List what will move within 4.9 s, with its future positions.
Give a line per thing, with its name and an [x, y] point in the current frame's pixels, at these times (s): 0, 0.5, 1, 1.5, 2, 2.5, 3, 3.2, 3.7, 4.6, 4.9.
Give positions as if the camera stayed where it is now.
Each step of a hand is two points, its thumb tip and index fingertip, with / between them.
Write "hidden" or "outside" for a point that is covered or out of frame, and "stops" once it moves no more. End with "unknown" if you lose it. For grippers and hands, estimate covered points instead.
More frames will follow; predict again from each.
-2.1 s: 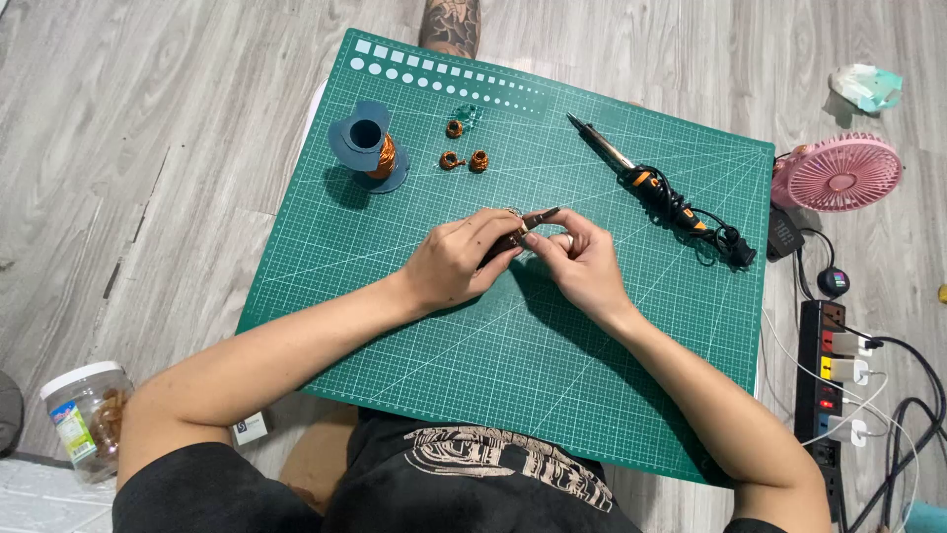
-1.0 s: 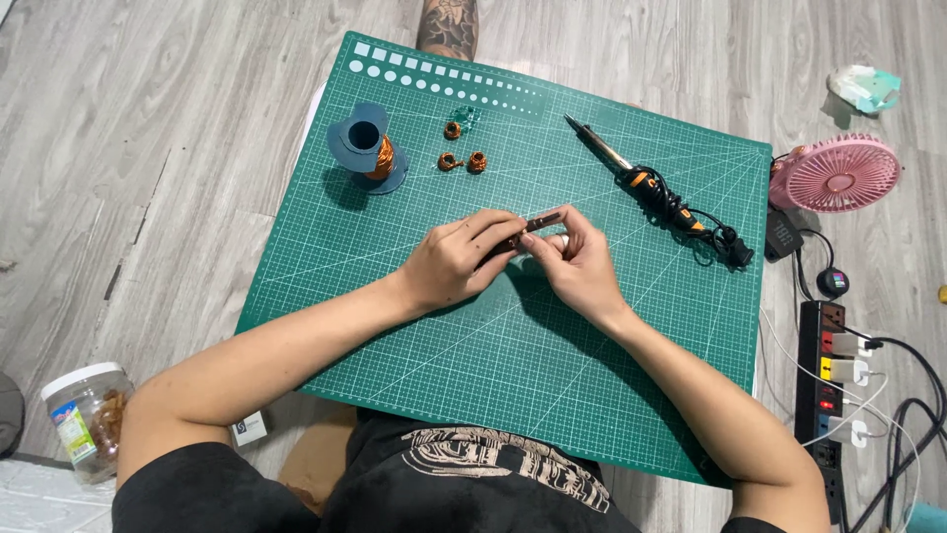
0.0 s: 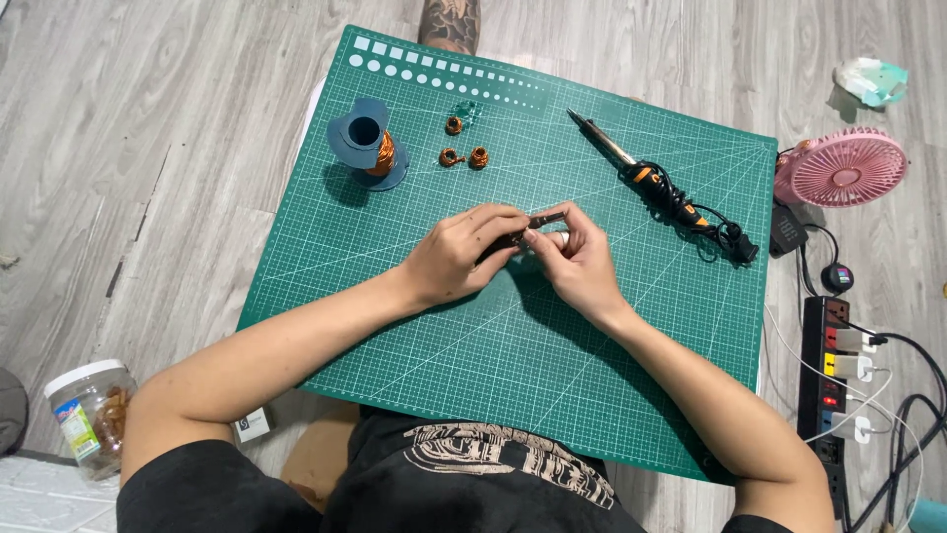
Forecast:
dark screwdriver wrapped with copper wire: [524, 230] [519, 234] [525, 229] [516, 236] [509, 238] [510, 240] [507, 245] [506, 247] [512, 239] stops
left hand: [516, 243]/[527, 224] [516, 250]/[520, 226] [518, 247]/[525, 234] [519, 247]/[525, 234] [515, 245]/[513, 238] [509, 250]/[510, 247] [502, 244]/[502, 257] [500, 247]/[506, 250] [510, 244]/[509, 244] [506, 235]/[510, 245] [512, 238]/[508, 231]
right hand: [530, 233]/[531, 218] [532, 239]/[526, 222] [532, 237]/[525, 221] [533, 241]/[524, 226] [521, 248]/[520, 230] [520, 251]/[518, 233] [512, 252]/[507, 234] [513, 253]/[503, 237] [520, 246]/[516, 238] [520, 248]/[509, 233] [522, 243]/[512, 231]

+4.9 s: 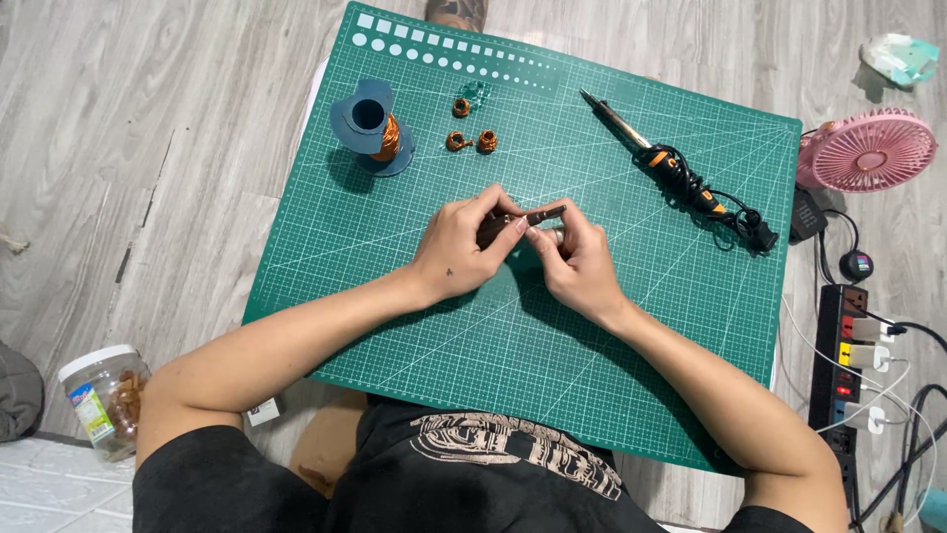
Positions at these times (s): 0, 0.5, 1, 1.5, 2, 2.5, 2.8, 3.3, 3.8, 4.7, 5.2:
right hand: [531, 230]/[520, 217] [529, 230]/[517, 214] [534, 230]/[516, 208] [539, 233]/[521, 212] [542, 232]/[524, 210] [540, 232]/[525, 215] [545, 236]/[529, 216] [540, 239]/[530, 218] [541, 241]/[532, 230] stops

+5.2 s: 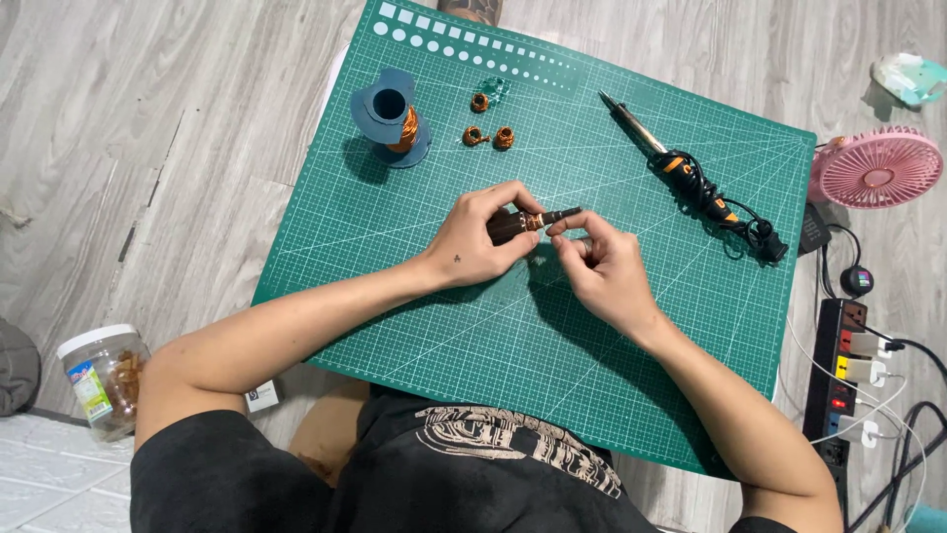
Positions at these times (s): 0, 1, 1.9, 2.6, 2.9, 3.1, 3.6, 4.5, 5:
left hand: [535, 240]/[539, 218] [526, 223]/[537, 223] [527, 226]/[536, 230] [526, 232]/[529, 237] [526, 229]/[526, 234] [525, 230]/[523, 235] [529, 236]/[535, 243] [527, 234]/[525, 254] [529, 240]/[541, 241]
right hand: [559, 241]/[549, 234] [550, 234]/[545, 223] [539, 236]/[533, 212] [545, 240]/[531, 222] [538, 242]/[527, 224] [538, 241]/[527, 223] [544, 239]/[534, 220] stops

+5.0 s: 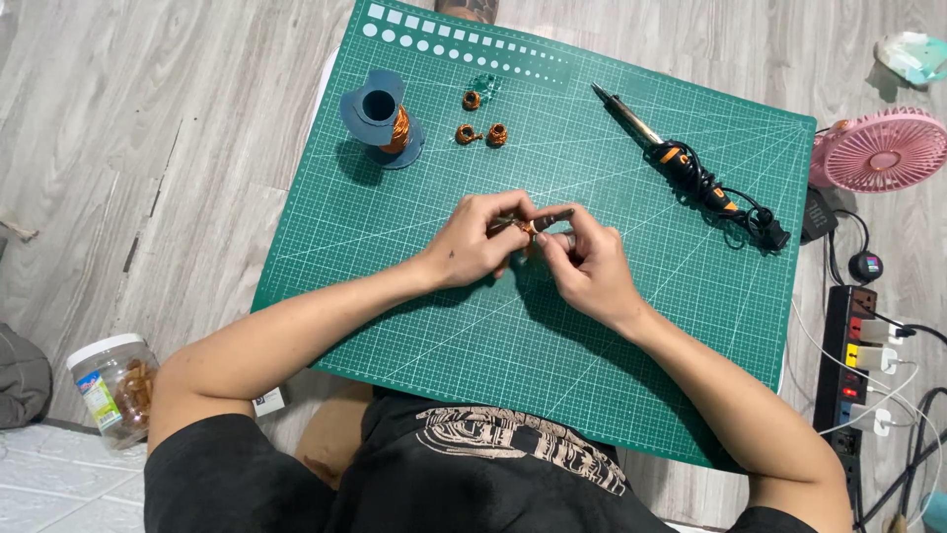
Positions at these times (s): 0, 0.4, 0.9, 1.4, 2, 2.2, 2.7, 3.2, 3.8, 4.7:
left hand: [522, 235]/[535, 235] [527, 235]/[526, 231] [523, 230]/[527, 235] [520, 227]/[527, 239] [521, 231]/[524, 245] [522, 230]/[525, 234] [515, 232]/[524, 253] [516, 231]/[518, 253] [523, 240]/[525, 245] [518, 232]/[517, 241]

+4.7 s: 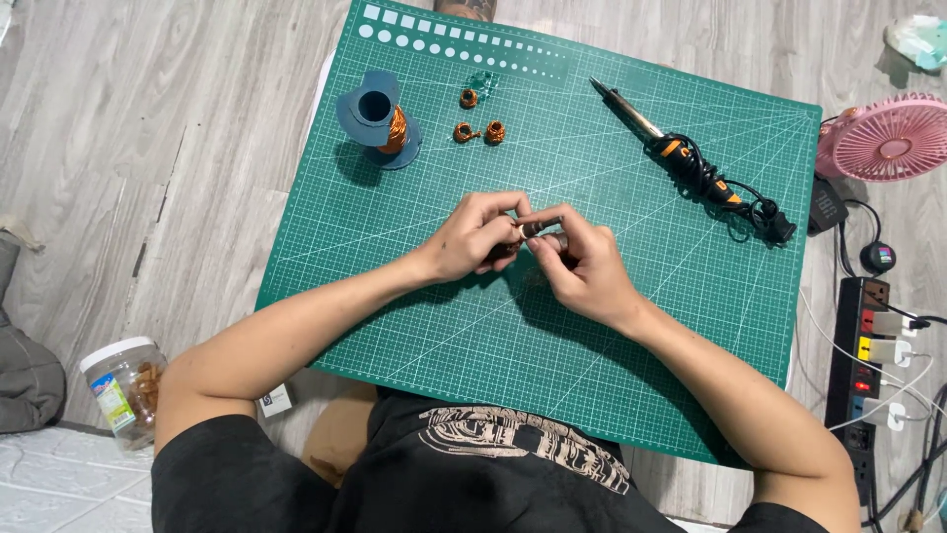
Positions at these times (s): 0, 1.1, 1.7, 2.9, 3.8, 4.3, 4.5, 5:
left hand: [516, 229]/[516, 238] [521, 222]/[527, 218] [520, 224]/[524, 225] [524, 225]/[528, 238] [519, 225]/[529, 234] [523, 226]/[526, 238] [519, 227]/[522, 242] [518, 227]/[532, 247]
right hand: [536, 236]/[522, 224] [539, 227]/[537, 205] [536, 229]/[533, 210] [537, 230]/[527, 219] [538, 232]/[528, 218] [534, 232]/[527, 222] [533, 234]/[521, 208] [537, 235]/[524, 220]

